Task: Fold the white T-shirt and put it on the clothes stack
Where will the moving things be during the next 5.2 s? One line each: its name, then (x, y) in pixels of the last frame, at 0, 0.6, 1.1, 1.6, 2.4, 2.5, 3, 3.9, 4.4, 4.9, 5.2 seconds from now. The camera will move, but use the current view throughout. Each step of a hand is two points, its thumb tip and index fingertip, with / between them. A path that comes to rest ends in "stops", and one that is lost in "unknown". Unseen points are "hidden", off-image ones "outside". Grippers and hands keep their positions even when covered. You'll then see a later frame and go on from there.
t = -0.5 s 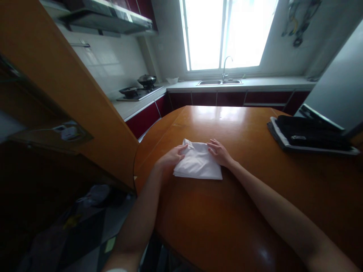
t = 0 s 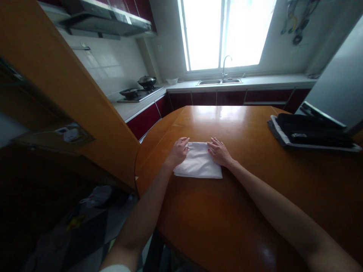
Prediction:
left hand: (189, 149)/(191, 141) (194, 150)/(190, 143) (194, 151)/(190, 143) (194, 149)/(191, 141) (222, 185)/(226, 168) (221, 186)/(228, 171) (194, 150)/(193, 142) (190, 148)/(189, 142) (186, 148)/(184, 147) (191, 149)/(187, 147) (189, 145)/(185, 138)
right hand: (209, 149)/(207, 143) (207, 150)/(210, 142) (208, 147)/(208, 138) (220, 140)/(221, 136) (216, 145)/(218, 142) (219, 143)/(220, 141) (205, 153)/(203, 146) (175, 200)/(172, 180) (179, 190)/(176, 190) (180, 187)/(177, 188) (201, 154)/(197, 152)

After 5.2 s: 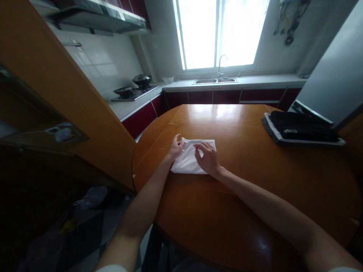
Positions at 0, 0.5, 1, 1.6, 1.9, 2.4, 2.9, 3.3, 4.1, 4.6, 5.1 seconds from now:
white T-shirt: (192, 158) (197, 153) (209, 138) (249, 137) (252, 137) (255, 146) (279, 140) (322, 138) (320, 112) (299, 124) (295, 121)
left hand: (185, 142)/(181, 136) (187, 138)/(183, 128) (187, 132)/(180, 122) (218, 129)/(214, 122) (220, 130)/(213, 124) (218, 129)/(208, 127) (247, 122)/(241, 119) (295, 120)/(289, 119) (299, 94)/(294, 93) (277, 108)/(274, 108) (268, 109)/(267, 106)

